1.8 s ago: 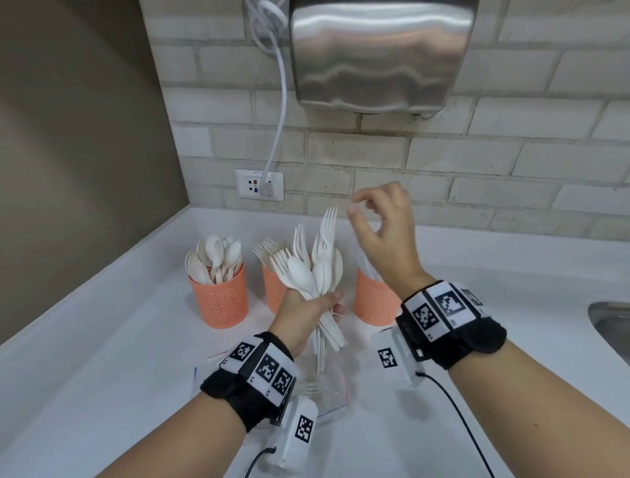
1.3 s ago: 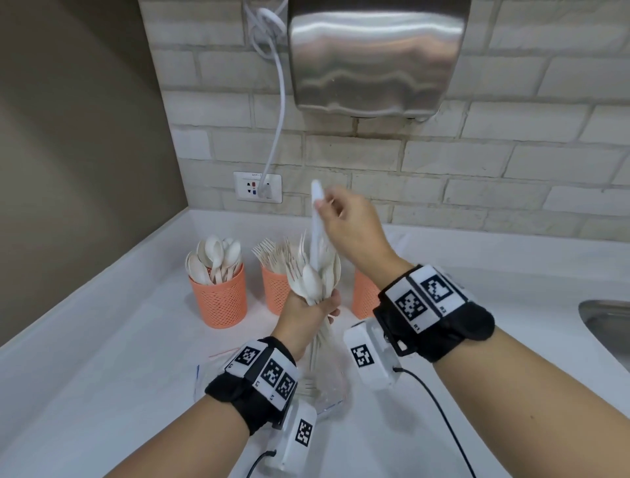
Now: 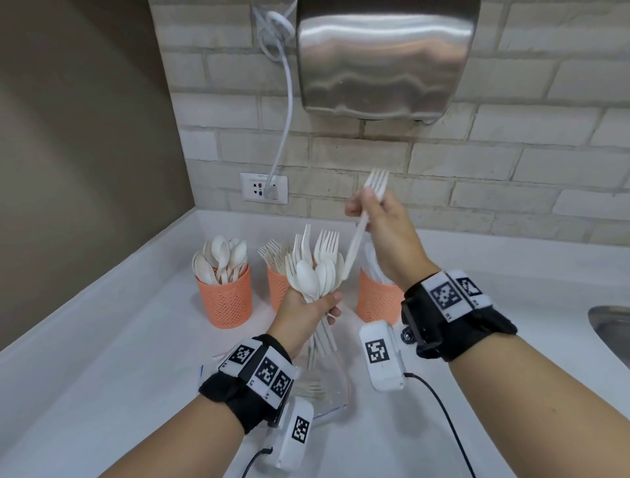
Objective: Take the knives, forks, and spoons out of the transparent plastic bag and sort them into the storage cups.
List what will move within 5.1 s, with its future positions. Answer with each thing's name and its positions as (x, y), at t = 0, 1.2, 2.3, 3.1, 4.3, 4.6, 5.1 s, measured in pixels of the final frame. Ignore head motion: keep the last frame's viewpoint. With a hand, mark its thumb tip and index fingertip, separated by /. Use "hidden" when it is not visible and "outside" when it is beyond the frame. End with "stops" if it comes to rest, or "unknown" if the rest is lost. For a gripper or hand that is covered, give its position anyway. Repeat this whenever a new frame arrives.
bunch of white plastic spoons and forks: (315, 288) (283, 296) (259, 311) (233, 305) (213, 283) (210, 276) (239, 249)
bunch of white plastic forks: (364, 219) (317, 224) (302, 244) (284, 229) (289, 253) (270, 254) hidden
left hand: (339, 294)/(337, 284) (313, 305)/(311, 294) (288, 323)/(291, 322) (263, 298)/(267, 301) (230, 263)/(245, 258) (235, 261)/(231, 262) (255, 276)/(243, 250)
right hand: (367, 188)/(352, 193) (280, 241)/(293, 235) (280, 242)/(277, 246) (271, 217)/(277, 209) (298, 219)/(287, 225) (256, 216)/(262, 203) (241, 229)/(248, 212)

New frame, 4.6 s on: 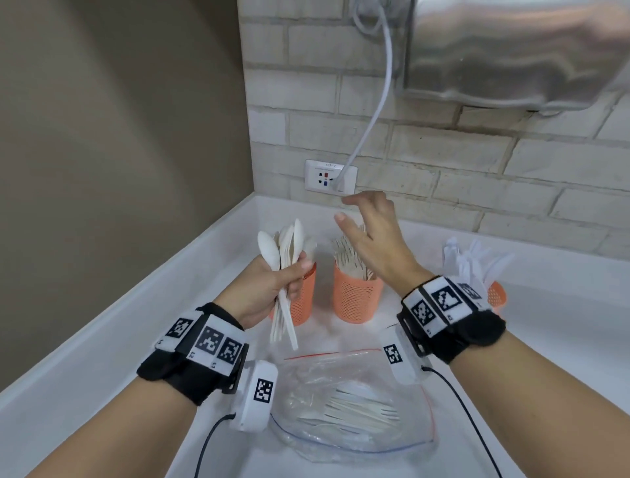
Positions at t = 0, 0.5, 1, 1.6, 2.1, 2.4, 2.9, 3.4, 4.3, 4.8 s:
transparent plastic zip bag: (351, 406) (351, 406) (351, 406) (351, 406) (342, 399) (346, 387) (356, 382) (331, 382) (361, 402) (361, 402)
bunch of white plastic spoons and forks: (285, 276) (315, 248) (320, 216) hidden hidden hidden hidden hidden hidden hidden
bunch of mixed white plastic cutlery: (354, 412) (354, 412) (354, 412) (354, 412) (354, 412) (332, 398) (400, 360) (490, 328) (393, 341) (401, 346)
left hand: (313, 262)/(308, 263) (335, 282)/(320, 250) (280, 223)/(287, 228) (272, 219)/(278, 217) (333, 407)/(312, 356) (300, 362)/(314, 326) (317, 365)/(330, 342) (290, 381)/(279, 358) (425, 352)/(424, 347) (431, 347)/(442, 350)
right hand: (338, 213)/(343, 197) (318, 225)/(325, 206) (312, 218)/(321, 192) (295, 229)/(288, 210) (359, 432)/(350, 381) (357, 434)/(337, 371) (380, 385)/(374, 367) (460, 304)/(469, 310) (404, 308)/(426, 306) (406, 315)/(387, 302)

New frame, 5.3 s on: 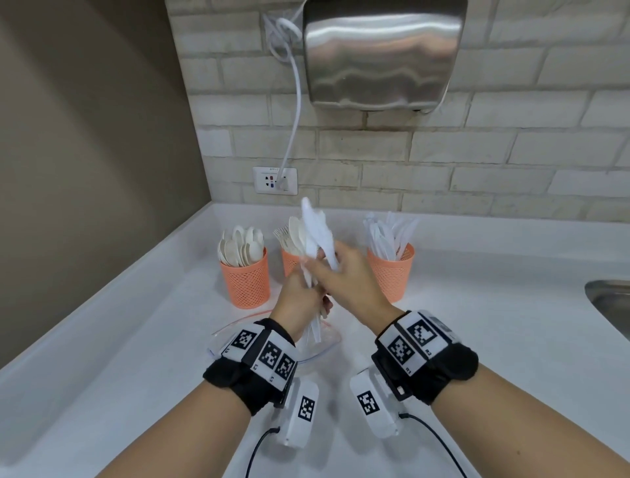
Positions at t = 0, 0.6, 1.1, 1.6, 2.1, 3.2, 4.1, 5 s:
bunch of mixed white plastic cutlery: (309, 276) (310, 270) (302, 263) (300, 256) (308, 247) (323, 245) (294, 250) (288, 252)
bunch of white plastic knives: (323, 241) (339, 274) (345, 274) (341, 255) (309, 245) (387, 233) stops
left hand: (328, 277)/(336, 276) (321, 268)/(333, 268) (320, 253)/(331, 262) (319, 259)/(327, 262) (317, 264)/(332, 271) (334, 247)/(338, 255) (318, 259)/(320, 247) (307, 248)/(310, 235)
right hand: (305, 252)/(312, 259) (322, 264)/(308, 269) (325, 259)/(314, 265) (332, 254)/(327, 266) (302, 257)/(316, 259) (399, 213)/(391, 220) (296, 234)/(298, 232) (313, 241)/(301, 234)

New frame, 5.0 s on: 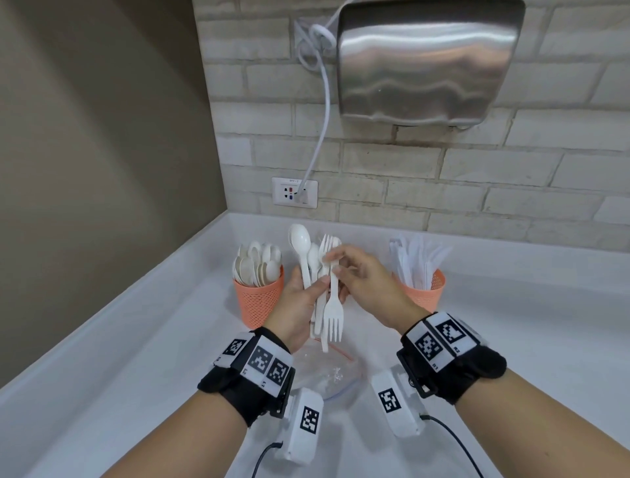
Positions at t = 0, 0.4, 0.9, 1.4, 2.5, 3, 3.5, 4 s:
bunch of mixed white plastic cutlery: (312, 281) (301, 281) (301, 279) (271, 270) (263, 266) (260, 263) (250, 229) (308, 213)
few white plastic forks: (334, 301) (353, 273) (331, 256) (352, 231) (344, 243) (333, 251) hidden hidden
left hand: (330, 273)/(334, 258) (321, 279)/(313, 256) (320, 283)/(301, 243) (286, 268)/(284, 252) (278, 262)/(275, 246) (275, 260)/(276, 245) (267, 232)/(272, 218) (270, 262)/(247, 217)
right hand: (337, 266)/(324, 257) (339, 268)/(343, 272) (316, 279)/(317, 290) (354, 228)/(344, 220) (345, 203)/(334, 207) (327, 229)/(333, 225) (264, 222)/(276, 202) (290, 210)/(300, 199)

